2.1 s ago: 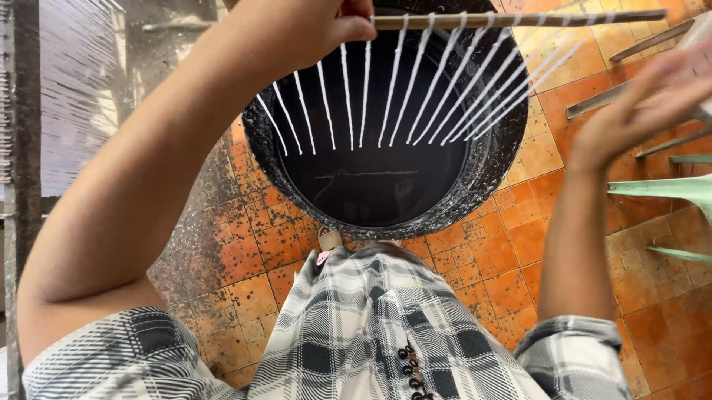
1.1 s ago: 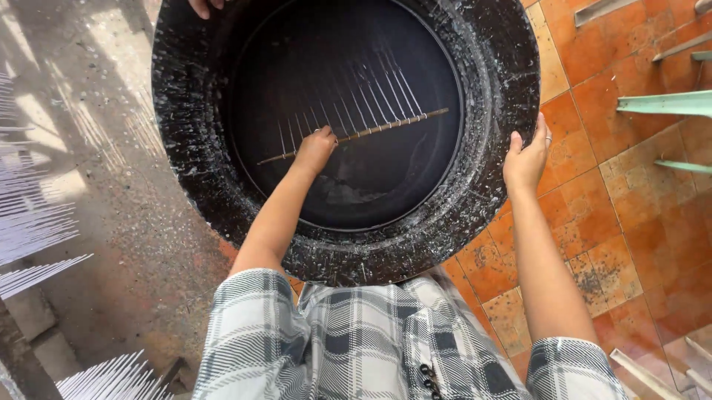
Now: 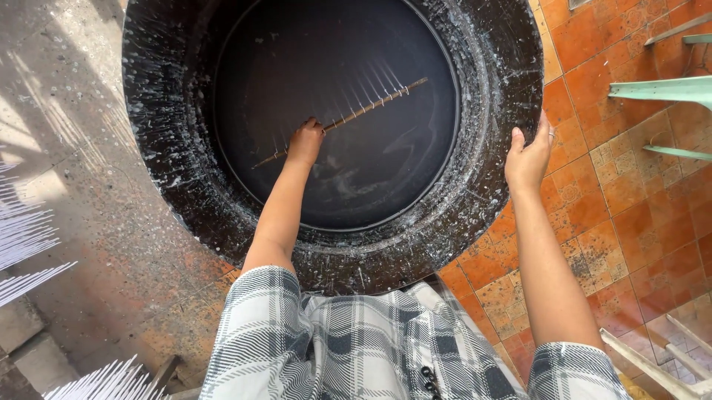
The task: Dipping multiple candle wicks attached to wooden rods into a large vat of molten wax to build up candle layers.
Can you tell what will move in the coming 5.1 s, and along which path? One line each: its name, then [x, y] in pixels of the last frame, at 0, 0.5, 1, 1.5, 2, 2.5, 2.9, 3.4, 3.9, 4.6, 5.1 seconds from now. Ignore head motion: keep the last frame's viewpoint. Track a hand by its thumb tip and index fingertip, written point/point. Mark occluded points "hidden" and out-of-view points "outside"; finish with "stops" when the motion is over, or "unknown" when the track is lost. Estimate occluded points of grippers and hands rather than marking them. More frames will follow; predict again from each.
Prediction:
wooden rod with white candle wicks: [340, 122] [348, 147] [362, 217] [410, 375] [402, 373] [371, 265] [332, 91] [347, 145] [346, 141] [345, 143] [345, 153]
left hand: [323, 135]/[319, 131] [327, 161]/[323, 159] [325, 238]/[314, 232] outside outside [341, 279]/[331, 270] [299, 108]/[288, 108] [329, 155]/[326, 152] [331, 151]/[330, 146] [329, 157]/[327, 150] [325, 157]/[319, 163]
right hand: [518, 132]/[541, 113] [518, 135]/[543, 114] [553, 194]/[577, 148] [657, 309]/[678, 311] [646, 321]/[665, 320] [611, 266]/outside [519, 148]/[554, 136] [516, 145]/[542, 126] [517, 137]/[541, 118] [518, 135]/[540, 117] [542, 136]/[596, 124]

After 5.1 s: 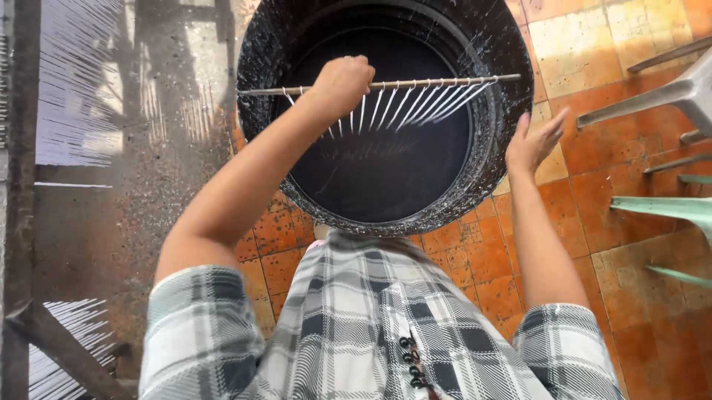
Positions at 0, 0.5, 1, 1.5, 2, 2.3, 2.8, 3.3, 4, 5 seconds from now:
wooden rod with white candle wicks: [380, 87] [395, 83] [387, 86] [384, 144] [371, 117] [367, 104] [370, 116] [372, 126] [389, 105] [416, 62]
left hand: [366, 86]/[361, 88] [365, 79]/[357, 86] [366, 89]/[353, 82] [348, 218]/[340, 215] [345, 195]/[336, 198] [338, 189]/[331, 195] [332, 180]/[328, 189] [332, 181]/[329, 190] [340, 197]/[333, 206] [337, 205]/[327, 219]
right hand: [527, 117]/[567, 111] [457, 95]/[450, 66] [434, 94]/[425, 74] [408, 152]/[407, 144] [390, 121]/[391, 115] [383, 108]/[385, 102] [385, 119]/[386, 114] [385, 131]/[385, 125] [409, 109]/[409, 102] [474, 60]/[478, 56]

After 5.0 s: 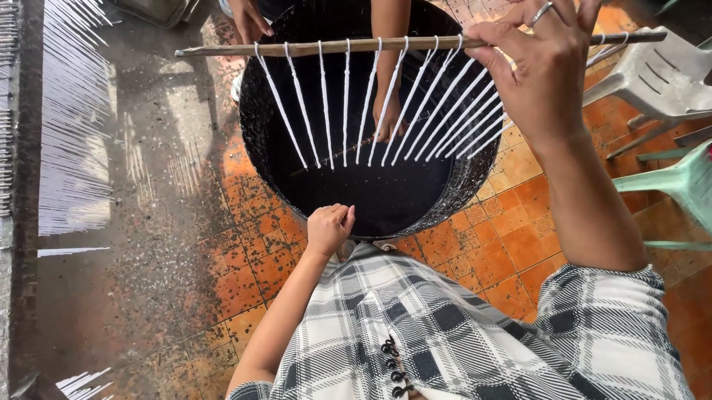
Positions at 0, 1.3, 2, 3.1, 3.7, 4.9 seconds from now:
wooden rod with white candle wicks: [421, 46] [404, 83] [371, 138] [388, 83] [422, 43] [430, 64]
left hand: [352, 206]/[344, 222] [389, 88]/[381, 81] [361, 143]/[356, 139] [378, 89]/[370, 84] [408, 48]/[394, 46] [411, 70]/[397, 70]
right hand: [466, 37]/[471, 29] [527, 95]/[582, 64] [489, 149]/[509, 136] [491, 152]/[506, 139] [492, 154]/[506, 142] [496, 153]/[505, 145]

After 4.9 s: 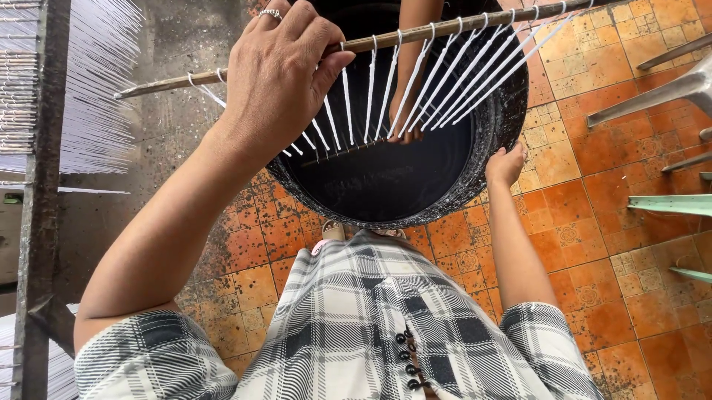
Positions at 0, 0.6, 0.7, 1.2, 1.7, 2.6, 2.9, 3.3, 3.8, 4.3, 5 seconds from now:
wooden rod with white candle wicks: [373, 44] [389, 84] [388, 100] [390, 145] [372, 110] [366, 108] [367, 101] [378, 82] [386, 36] [378, 59] [374, 76]
left hand: [351, 50]/[333, 48] [366, 91]/[350, 87] [368, 107]/[355, 102] [372, 150]/[364, 147] [362, 115]/[356, 113] [359, 112]/[354, 109] [360, 106]/[354, 102] [367, 88]/[360, 85] [369, 44]/[357, 36] [364, 64]/[348, 54] [367, 83]/[352, 53]
right hand: [505, 150]/[518, 143] [504, 149]/[518, 143] [502, 149]/[516, 142] [523, 138]/[527, 138] [508, 127]/[523, 128] [507, 126]/[520, 121] [506, 129]/[521, 122] [503, 133]/[531, 128] [472, 34]/[483, 8] [404, 68]/[392, 35] [401, 81]/[390, 58]

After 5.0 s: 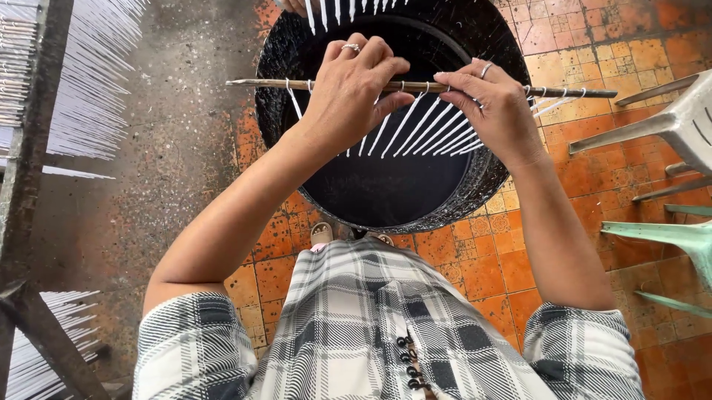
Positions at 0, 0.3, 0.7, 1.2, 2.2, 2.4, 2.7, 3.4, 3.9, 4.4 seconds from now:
wooden rod with white candle wicks: [421, 88] [399, 105] [387, 128] [383, 146] [420, 93] [435, 71] [470, 20] [457, 21] [435, 61] [401, 56]
left hand: [415, 94]/[403, 64] [235, 103]/[219, 83] [278, 148]/[258, 143] [281, 155]/[260, 146] [279, 156]/[258, 148] [279, 156]/[258, 148] [280, 156]/[258, 148] [280, 155]/[258, 147] [282, 153]/[260, 145] [281, 149]/[259, 141]
right hand: [444, 95]/[438, 73] [420, 113]/[414, 98] [398, 132]/[398, 126] [389, 150]/[389, 145] unknown

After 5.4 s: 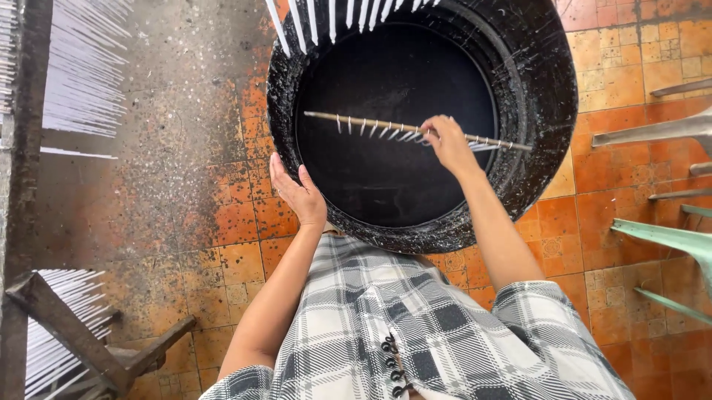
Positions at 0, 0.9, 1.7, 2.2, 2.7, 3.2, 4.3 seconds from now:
wooden rod with white candle wicks: [417, 130] [535, 71] [449, 95] [405, 125] [414, 129] [446, 155] [438, 98]
left hand: [301, 167]/[275, 155] [296, 172]/[274, 158] [299, 170]/[275, 157] [301, 168]/[276, 155] [353, 153]/[346, 129] [414, 153]/[404, 141] [409, 104]/[403, 98]
right hand: [424, 137]/[425, 129] [529, 75]/[537, 58] [477, 112]/[473, 97] [415, 132]/[416, 123] [427, 139]/[426, 131] [465, 168]/[466, 154] [447, 207]/[454, 197]

